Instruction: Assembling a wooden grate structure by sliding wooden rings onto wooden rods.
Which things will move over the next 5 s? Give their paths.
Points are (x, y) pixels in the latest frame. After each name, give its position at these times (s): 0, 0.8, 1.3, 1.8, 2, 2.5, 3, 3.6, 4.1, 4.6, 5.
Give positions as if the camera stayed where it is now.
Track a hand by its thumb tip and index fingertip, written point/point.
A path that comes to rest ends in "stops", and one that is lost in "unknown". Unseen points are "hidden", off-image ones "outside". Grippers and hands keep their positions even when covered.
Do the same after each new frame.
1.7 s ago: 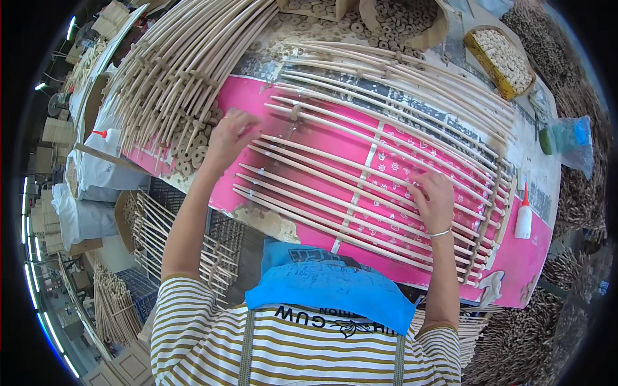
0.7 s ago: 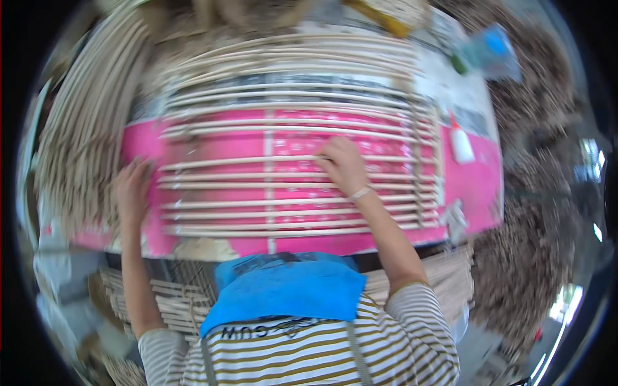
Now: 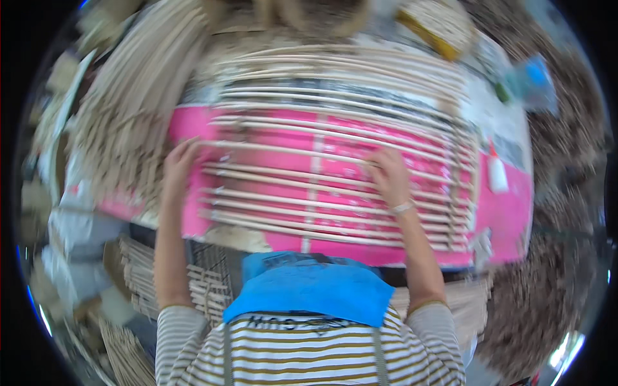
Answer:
wooden rod with knob end: (336, 157) (327, 151) (337, 154) (342, 152) (334, 154) (342, 144) (350, 135) (350, 151) (345, 153) stops
small brown wooden ring: (201, 144) (213, 140) (222, 144) (238, 138) hidden hidden hidden (245, 140) stops
left hand: (194, 146)/(198, 139) (213, 136)/(219, 141) (225, 154)/(224, 135) (236, 148)/(238, 129) (220, 149)/(226, 131) (216, 147)/(219, 129) (271, 151)/(282, 128) (296, 150)/(308, 142) (297, 150)/(308, 143) (299, 146)/(309, 145) (309, 150)/(316, 143)
right hand: (366, 167)/(368, 162) (360, 160)/(362, 155) (361, 160)/(365, 156) (363, 159)/(365, 156) (346, 156)/(350, 153) (331, 155)/(336, 149) (341, 153)/(343, 145) (442, 181)/(445, 170) (441, 180)/(445, 171) (444, 180)/(450, 168) (479, 188)/(480, 183)

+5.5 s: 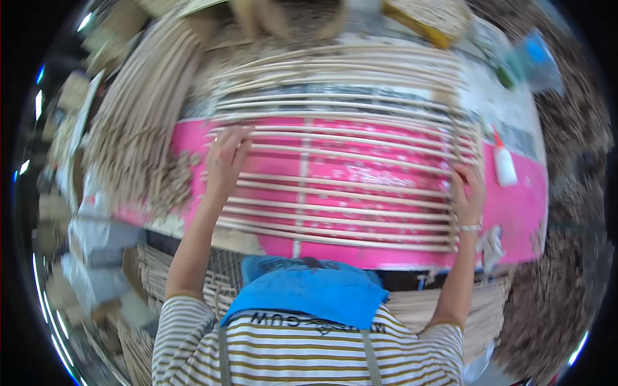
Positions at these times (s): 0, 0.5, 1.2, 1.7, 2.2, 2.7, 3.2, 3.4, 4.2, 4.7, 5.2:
wooden rod with knob end: (328, 183) (328, 183) (328, 183) (328, 183) (335, 182) (348, 174) (346, 170) (349, 169) (334, 168) (332, 163) (329, 163)
left hand: (246, 144)/(249, 128) (227, 159)/(228, 139) (224, 161)/(228, 145) (219, 157)/(221, 143) (193, 170)/(195, 161) (246, 175)/(252, 164) (251, 172)/(258, 161) (253, 169)/(259, 158) (196, 168)/(196, 152) (192, 163)/(196, 156) (193, 165)/(185, 151)
right hand: (453, 173)/(453, 166) (379, 164)/(378, 153) (379, 166)/(380, 161) (378, 164)/(378, 156) (359, 188)/(363, 181) (357, 178)/(359, 174) (355, 176)/(357, 172) (356, 175)/(359, 171) (372, 176)/(374, 172) (378, 175)/(378, 170) (380, 174)/(379, 169)

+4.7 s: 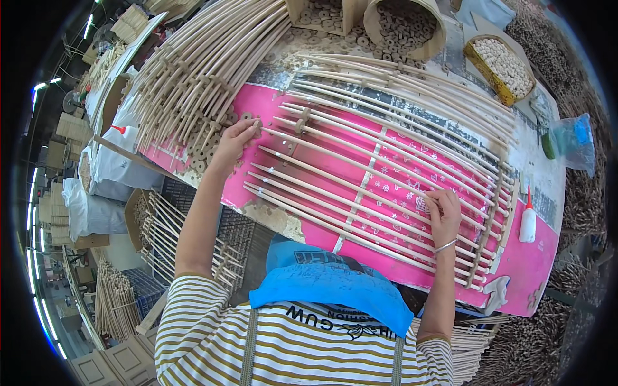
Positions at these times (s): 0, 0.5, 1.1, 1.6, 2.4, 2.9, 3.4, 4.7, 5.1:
wooden rod with knob end: (386, 176) (383, 175) (385, 175) (388, 177) (393, 180) (401, 183) (402, 184) (388, 177) (389, 176)
small brown wooden ring: (257, 125) (252, 122) (261, 124) (282, 133) (292, 137) (288, 137) (285, 136) (292, 139) (292, 138)
left hand: (254, 127)/(260, 121) (255, 129)/(252, 113) (263, 131)/(262, 116) (284, 141)/(284, 124) (290, 146)/(295, 126) (284, 142)/(286, 129) (282, 141)/(285, 128) (291, 146)/(292, 133) (291, 146)/(292, 133)
right hand: (429, 201)/(431, 196) (432, 200)/(433, 196) (428, 200)/(430, 195) (427, 198)/(429, 194) (420, 196)/(427, 196) (416, 193)/(421, 192) (415, 192)/(420, 191) (427, 196)/(431, 195) (425, 197)/(429, 195)

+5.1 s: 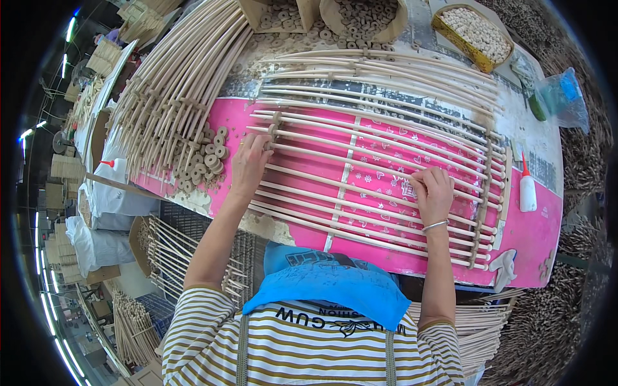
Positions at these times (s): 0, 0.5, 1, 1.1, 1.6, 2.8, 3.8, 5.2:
wooden rod with knob end: (373, 154) (373, 154) (373, 154) (376, 155) (359, 134) (191, 277) hidden hidden
wooden rod with knob end: (371, 166) (370, 166) (371, 169) (371, 168) (331, 158) (181, 288) hidden hidden
pair of wooden rods with rings: (377, 137) (377, 137) (377, 137) (377, 137) (377, 137) (377, 137) (377, 137) (121, 274)
small brown wooden ring: (272, 130) (272, 130) (272, 130) (273, 133) (232, 145) hidden hidden hidden
small brown wooden ring: (268, 145) (267, 145) (268, 147) (268, 147) (232, 162) hidden hidden hidden
left hand: (269, 153)/(268, 139) (268, 153)/(266, 139) (317, 161)/(327, 142) (323, 161)/(334, 143) (301, 164)/(310, 155) (213, 300)/(208, 302) (296, 157)/(307, 139) (168, 296)/(164, 292)
right hand: (412, 180)/(417, 178) (412, 181)/(416, 178) (420, 183)/(425, 177) (424, 187)/(428, 182) (432, 190)/(432, 186) (276, 202)/(276, 197) (307, 250)/(305, 244) (318, 211)/(314, 211)

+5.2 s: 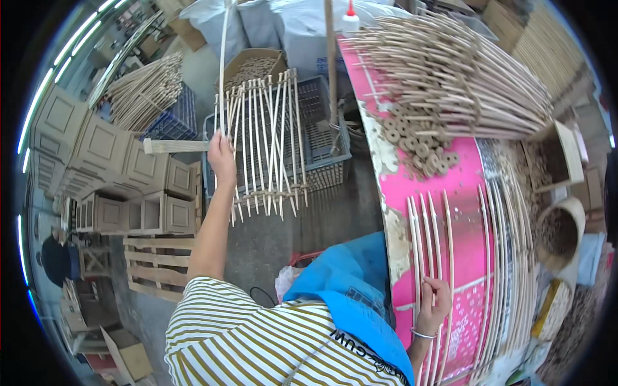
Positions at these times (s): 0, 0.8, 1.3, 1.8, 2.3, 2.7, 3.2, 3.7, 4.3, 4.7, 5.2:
wooden rod with knob end: (451, 294) (451, 294) (442, 296) (448, 287) (452, 292) (459, 292) (462, 295) (462, 293) (462, 288) stops
small brown wooden ring: hidden hidden hidden (438, 149) (458, 181) (469, 207) (471, 207) (470, 214) (473, 213) (479, 214) (479, 214)
left hand: (229, 135)/(229, 127) (247, 169)/(243, 161) (408, 166)/(425, 153) (427, 155)/(433, 151) (447, 175)/(449, 174) (459, 204)/(462, 200) (462, 198)/(465, 196) (456, 205)/(473, 194) (458, 209)/(473, 206) (467, 196)/(479, 191) (429, 166)/(442, 160)
right hand: (429, 285)/(428, 282) (462, 306)/(465, 302) (443, 322)/(448, 321) (452, 320)/(457, 318) (453, 316)/(458, 314) (462, 313)/(465, 315) (466, 299)/(471, 302) (466, 304)/(470, 306) (469, 303)/(471, 304) (471, 310)/(478, 309) (435, 321)/(441, 319)

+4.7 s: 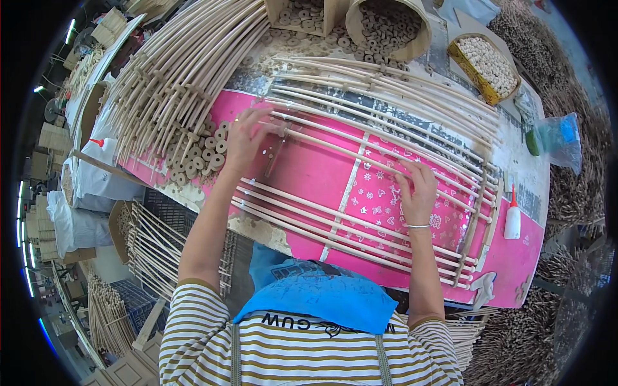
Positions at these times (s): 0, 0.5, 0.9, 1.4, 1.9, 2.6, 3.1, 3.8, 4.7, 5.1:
wooden rod with knob end: (356, 220) (356, 220) (357, 214) (360, 199) (368, 184) (382, 180) (378, 175) (375, 172) stops
small brown wooden ring: hidden (225, 145) (228, 143) (232, 150) (262, 146) (265, 135) (270, 138) (278, 138) stops
left hand: (269, 127)/(271, 111) (229, 150)/(229, 135) (231, 147)/(232, 139) (227, 148)/(237, 142) (259, 144)/(239, 129) (265, 134)/(242, 116) (263, 142)/(257, 120) (272, 147)/(277, 128) (259, 143)/(259, 118) (227, 166)/(230, 151)
right hand: (398, 177)/(403, 168) (380, 222)/(383, 215) (377, 226)/(382, 222) (385, 215)/(388, 210) (391, 197)/(397, 193) (382, 182)/(389, 181) (382, 181)/(388, 179) (390, 178)/(394, 177) (393, 191)/(399, 185) (379, 243)/(384, 235)

